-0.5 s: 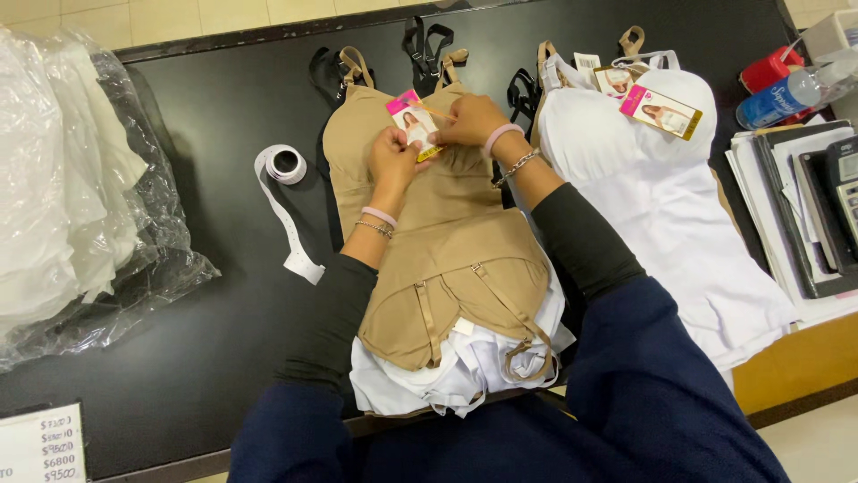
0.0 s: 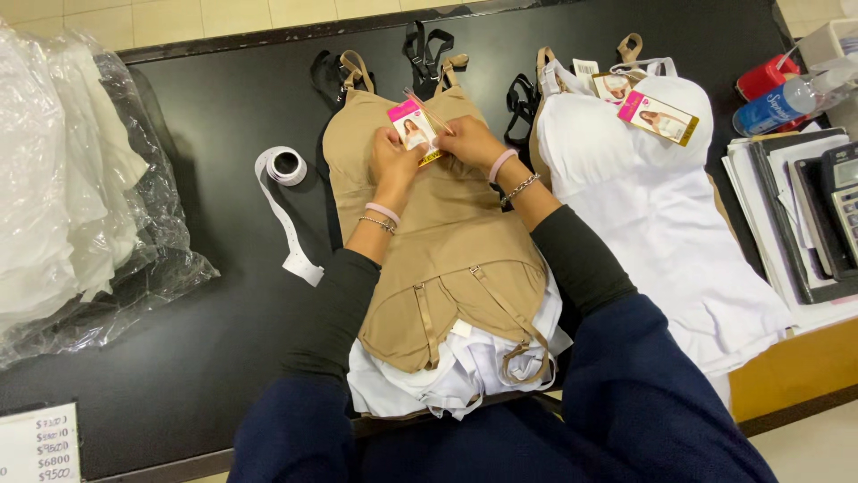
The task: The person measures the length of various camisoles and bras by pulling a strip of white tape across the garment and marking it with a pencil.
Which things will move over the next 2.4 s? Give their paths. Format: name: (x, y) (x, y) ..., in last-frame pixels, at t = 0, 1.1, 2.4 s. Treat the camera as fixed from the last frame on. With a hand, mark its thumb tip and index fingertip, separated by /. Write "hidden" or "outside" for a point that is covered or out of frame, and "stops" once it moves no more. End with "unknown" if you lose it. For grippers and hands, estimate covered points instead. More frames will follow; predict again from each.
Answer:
beige camisole with garter straps: (429, 228) (428, 209) (408, 162)
pink and white product tag: (416, 130) (422, 111) (422, 111)
left hand: (425, 145)/(400, 141) (423, 345)/(426, 338) (246, 174)/(250, 167)
right hand: (437, 143)/(438, 144) (545, 361)/(548, 355) (408, 162)/(403, 162)

